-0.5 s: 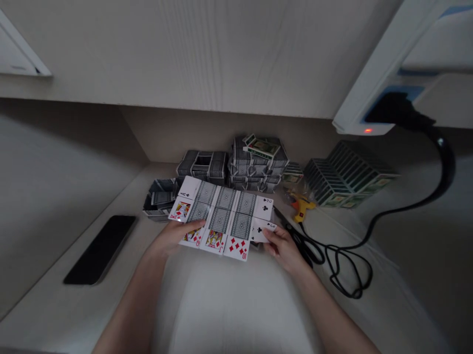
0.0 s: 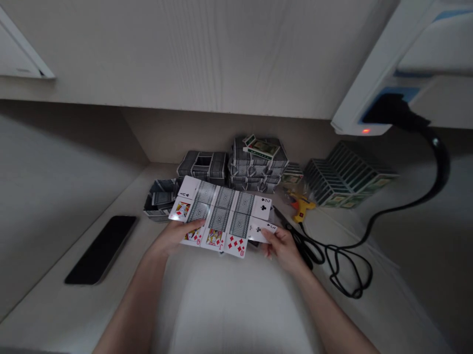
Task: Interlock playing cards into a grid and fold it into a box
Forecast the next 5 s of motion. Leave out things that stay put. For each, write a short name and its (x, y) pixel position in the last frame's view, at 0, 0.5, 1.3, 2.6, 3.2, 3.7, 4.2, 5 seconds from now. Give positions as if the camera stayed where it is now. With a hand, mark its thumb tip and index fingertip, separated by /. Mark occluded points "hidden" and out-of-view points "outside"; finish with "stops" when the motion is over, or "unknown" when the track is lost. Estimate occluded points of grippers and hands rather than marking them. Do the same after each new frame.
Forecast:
three of clubs card: (262, 231) (264, 230) (264, 240) (261, 237) (262, 240) (263, 242) (263, 243) (261, 237)
left hand: (208, 222)/(206, 209) (209, 222)/(208, 213) (209, 225)/(210, 216) (209, 223)/(209, 212) (209, 226)/(211, 219) (207, 226)/(210, 218) (208, 227)/(210, 219) (208, 224)/(209, 214)
right hand: (263, 230)/(263, 239) (265, 229)/(264, 235) (258, 240)/(262, 249) (255, 237)/(259, 254) (255, 241)/(255, 243) (257, 242)/(259, 245) (258, 242)/(258, 244) (255, 236)/(259, 246)

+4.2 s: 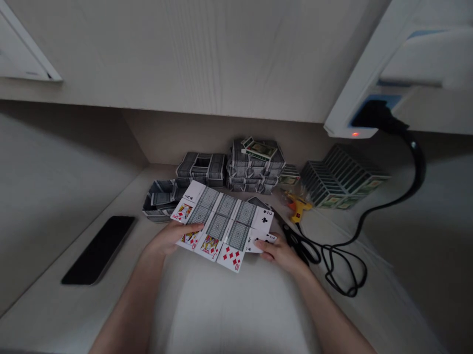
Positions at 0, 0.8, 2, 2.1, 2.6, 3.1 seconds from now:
woven grid of playing cards: (221, 224) (220, 218) (221, 223) (221, 223) (220, 219) (226, 197)
three of clubs card: (261, 243) (259, 237) (260, 242) (260, 242) (259, 237) (256, 234)
left hand: (207, 227)/(209, 219) (207, 223)/(208, 214) (208, 225)/(208, 219) (208, 226)/(208, 220) (207, 224)/(207, 217) (217, 220)/(221, 214)

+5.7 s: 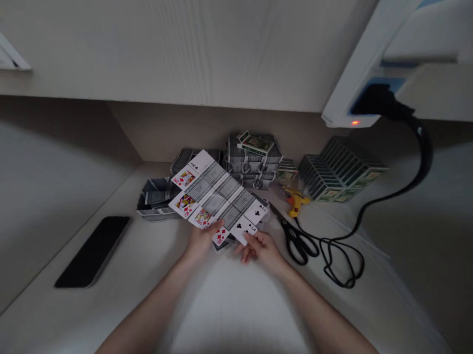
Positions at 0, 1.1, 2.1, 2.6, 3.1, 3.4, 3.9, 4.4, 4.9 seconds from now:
woven grid of playing cards: (215, 197) (219, 198) (203, 191) (199, 190) (214, 224) (214, 229) (216, 230) (216, 227) (211, 246)
three of clubs card: (245, 231) (245, 230) (230, 221) (222, 223) (196, 264) (193, 269) (196, 267) (198, 265) (193, 288)
four of clubs card: hidden hidden (245, 230) (247, 230) (251, 223) (253, 221) (264, 212) (260, 214) (253, 225)
left hand: (223, 221)/(215, 209) (230, 223)/(222, 210) (205, 208)/(201, 202) (200, 207)/(194, 198) (201, 222)/(203, 213) (198, 227)/(202, 215) (203, 229)/(207, 217) (203, 228)/(208, 216) (196, 214)/(204, 214)
right hand: (245, 233)/(240, 249) (251, 229)/(247, 226) (252, 234)/(248, 225) (246, 238)/(247, 224) (264, 223)/(258, 223) (263, 220)/(263, 222) (274, 214)/(273, 218) (264, 219)/(264, 221) (256, 225)/(255, 227)

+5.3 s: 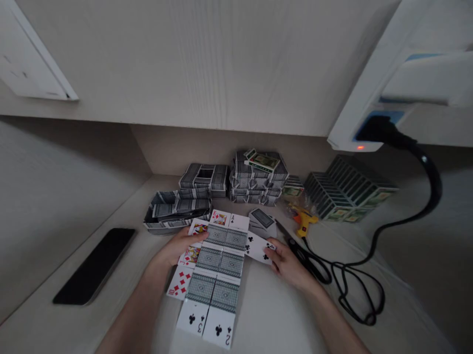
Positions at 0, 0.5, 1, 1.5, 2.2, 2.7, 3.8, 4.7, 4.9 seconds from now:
three of clubs card: (193, 319) (205, 317) (202, 319) stops
left hand: (210, 237)/(211, 232) (215, 236)/(218, 231) (216, 238)/(218, 234) (217, 239)/(219, 238) stops
right hand: (263, 249)/(264, 253) (267, 239)/(269, 243) (266, 241)/(268, 244) (267, 242)/(270, 246) (267, 242)/(270, 247) (260, 248)/(259, 254) (258, 249)/(256, 250) (263, 249)/(259, 241) (263, 248)/(258, 241)

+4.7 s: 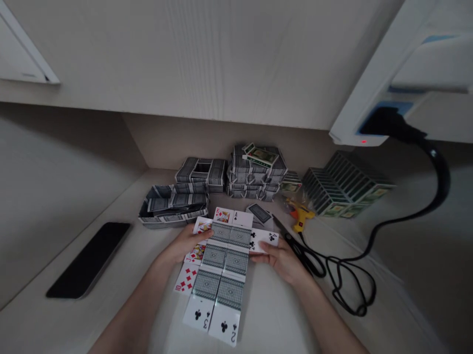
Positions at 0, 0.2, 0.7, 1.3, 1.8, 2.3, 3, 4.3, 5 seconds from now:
woven grid of playing cards: (220, 267) (220, 267) (221, 266) (220, 266) (221, 266) (220, 267) (220, 267) (217, 258) (217, 255)
three of clubs card: (199, 314) (198, 314) (200, 312) (199, 312) (200, 312) (197, 310) (198, 312) (201, 308) (200, 304)
four of clubs card: (264, 242) (264, 242) (265, 241) (266, 241) (266, 242) (265, 243) (267, 242) (273, 236) (262, 232)
left hand: (216, 234)/(218, 231) (216, 234)/(218, 232) (217, 234)/(219, 230) (216, 234)/(219, 230) (217, 233)/(220, 230) (217, 233)/(219, 231) (216, 232)/(218, 227) (211, 228)/(212, 224) (210, 227)/(211, 222)
right hand: (260, 243)/(256, 236) (259, 243)/(254, 236) (258, 242)/(257, 243) (256, 242)/(257, 246) (258, 242)/(257, 246) (256, 244)/(256, 251) (261, 242)/(258, 253) (268, 238)/(262, 255) (255, 234)/(260, 249)

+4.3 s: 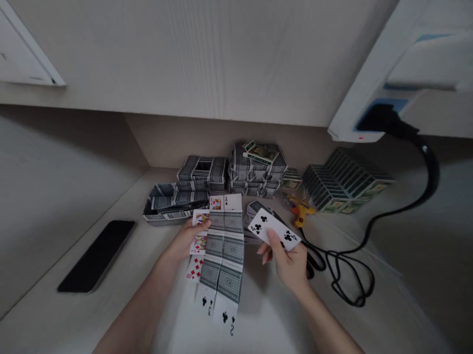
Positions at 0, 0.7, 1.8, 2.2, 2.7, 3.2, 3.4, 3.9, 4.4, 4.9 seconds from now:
three of clubs card: (205, 300) (204, 297) (200, 309) (207, 304) (205, 305) (199, 305) (200, 304) (209, 301) (210, 299) (208, 306)
four of clubs card: (273, 231) (262, 228) (267, 239) (266, 234) (266, 236) (265, 238) (264, 236) (266, 230) (264, 226) (258, 233)
left hand: (213, 225)/(214, 220) (212, 224)/(213, 219) (216, 229)/(220, 224) (216, 228)/(219, 223) (218, 229)/(218, 227) (218, 229)/(218, 229) (216, 228)/(217, 228) (216, 225)/(217, 223) (216, 224)/(216, 222) (220, 229)/(221, 228)
right hand: (268, 233)/(263, 250) (256, 230)/(261, 244) (261, 241)/(269, 249) (260, 234)/(260, 239) (259, 235)/(261, 242) (260, 236)/(260, 243) (258, 237)/(259, 244) (263, 228)/(262, 236) (264, 227)/(260, 224) (259, 234)/(254, 233)

